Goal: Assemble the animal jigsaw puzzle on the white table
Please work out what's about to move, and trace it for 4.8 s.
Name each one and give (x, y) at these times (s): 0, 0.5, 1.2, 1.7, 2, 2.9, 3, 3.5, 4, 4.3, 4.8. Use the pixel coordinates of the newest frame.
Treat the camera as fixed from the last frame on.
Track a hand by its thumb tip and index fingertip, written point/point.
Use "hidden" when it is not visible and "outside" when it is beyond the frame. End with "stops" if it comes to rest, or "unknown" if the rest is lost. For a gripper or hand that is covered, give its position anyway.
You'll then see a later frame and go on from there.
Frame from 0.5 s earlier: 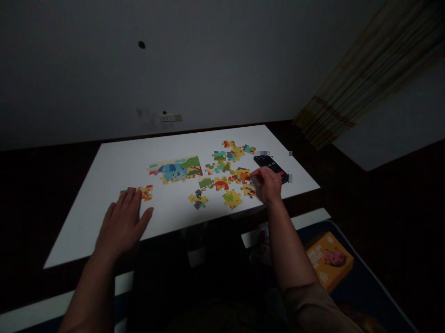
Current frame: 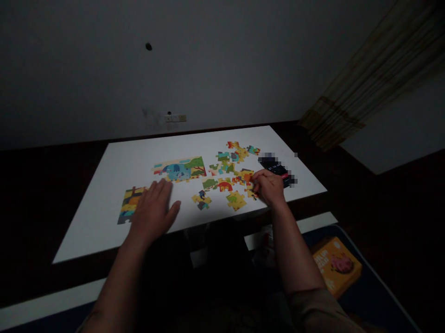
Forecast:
yellow and dark blue puzzle piece: (202, 200) (202, 200) (202, 200) (202, 200) (202, 200) (202, 200) (202, 200) (202, 200) (202, 200) (202, 200) (188, 203)
left hand: (176, 202)/(173, 183) (193, 190)/(190, 176) (193, 192)/(194, 178) (219, 209)/(221, 189) (218, 210)/(221, 192) (192, 204)/(198, 193) (194, 204)/(197, 190) (203, 208)/(203, 186) (194, 218)/(193, 194) (150, 227)/(148, 202) (135, 225)/(140, 212)

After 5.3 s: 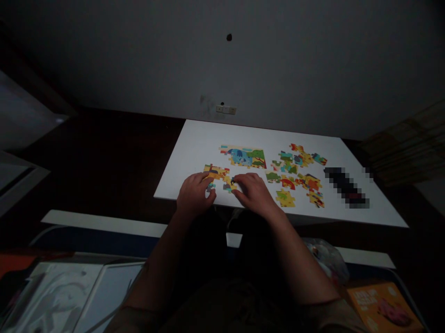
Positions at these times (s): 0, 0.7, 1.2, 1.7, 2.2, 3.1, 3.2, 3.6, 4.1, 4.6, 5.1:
left hand: (212, 190)/(216, 179) (209, 189)/(215, 179) (209, 189)/(215, 179) (209, 187)/(211, 179) (203, 182)/(207, 173) (233, 195)/(239, 186) (239, 198)/(246, 188) (243, 191)/(250, 185) stops
right hand: (236, 191)/(232, 182) (228, 195)/(225, 188) (230, 196)/(228, 189) (242, 196)/(242, 184) (243, 195)/(245, 177) (301, 197)/(298, 193) (298, 198)/(294, 194) (299, 202)/(292, 201) (296, 203)/(290, 203) (298, 203)/(296, 202) (322, 203)/(340, 195)

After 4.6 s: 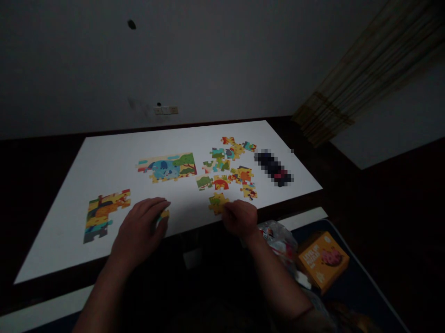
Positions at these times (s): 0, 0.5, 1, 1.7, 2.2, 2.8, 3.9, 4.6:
yellow puzzle piece with red markings: (249, 191) (249, 191) (249, 192) (143, 179) (136, 183) hidden hidden (130, 192)
left hand: (165, 219)/(171, 204) (165, 218)/(171, 205) (161, 222)/(170, 209) (133, 213)/(135, 196) (149, 196)/(147, 182) (153, 195)/(149, 184) (144, 194)/(142, 176) (126, 234)/(130, 215)
right hand: (227, 210)/(224, 210) (252, 198)/(265, 185) (248, 199)/(252, 186) (146, 178)/(146, 172) (159, 184)/(156, 174) (160, 184)/(157, 174) (161, 183)/(156, 173) (164, 224)/(161, 205)

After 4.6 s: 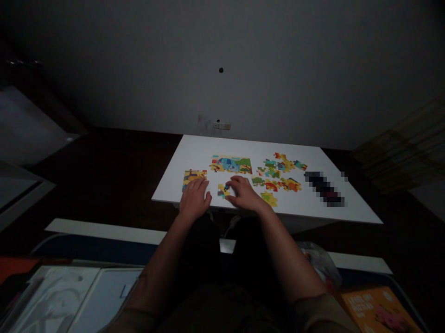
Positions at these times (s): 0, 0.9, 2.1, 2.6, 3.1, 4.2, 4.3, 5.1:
yellow and dark blue puzzle piece: (225, 191) (215, 171) stops
assembled orange and yellow puzzle section: (193, 178) (193, 178) (193, 175) (198, 173) (202, 167) (209, 166) (208, 166) (197, 168)
left hand: (208, 192)/(211, 182) (214, 189)/(213, 177) (198, 187)/(191, 166) (198, 178)/(198, 165) (203, 169)/(204, 160) (210, 167)/(212, 164) (210, 166)/(212, 163) (194, 180)/(193, 173)
right hand: (228, 197)/(227, 184) (217, 179)/(215, 170) (220, 178)/(216, 171) (221, 177)/(218, 174) stops

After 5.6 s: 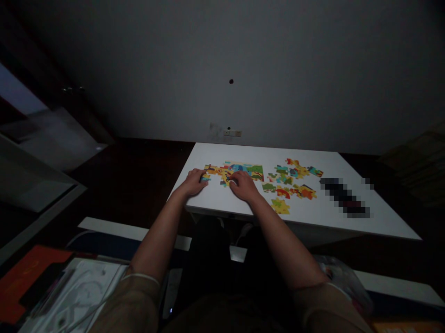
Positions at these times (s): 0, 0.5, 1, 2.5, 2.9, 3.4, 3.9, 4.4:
assembled orange and yellow puzzle section: (210, 172) (211, 172) (211, 172) (219, 172) stops
orange and yellow puzzle piece: (308, 191) (308, 191) (308, 191) (308, 191) (308, 191) (308, 191) (311, 191) (318, 200)
left hand: (207, 182)/(207, 173) (207, 183)/(210, 167) (207, 181)/(211, 165) (221, 175)/(216, 165) stops
right hand: (233, 182)/(229, 180) (233, 182)/(229, 178) (233, 182)/(230, 178) (238, 177)/(235, 174) (266, 198)/(260, 191) (310, 195)/(317, 185) (309, 195)/(315, 183) (329, 197)/(325, 189)

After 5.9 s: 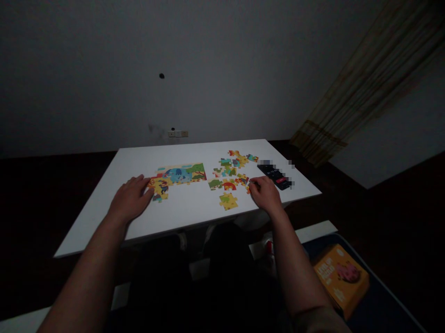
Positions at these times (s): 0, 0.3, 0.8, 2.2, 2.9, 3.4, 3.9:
green and teal puzzle piece: (229, 171) (229, 171) (229, 170) (241, 198) stops
right hand: (252, 184)/(250, 182) (252, 184)/(250, 182) (233, 173)/(225, 167) (249, 195)/(245, 194) (244, 160)/(243, 153) (247, 158)/(243, 155) (248, 173)/(242, 165)

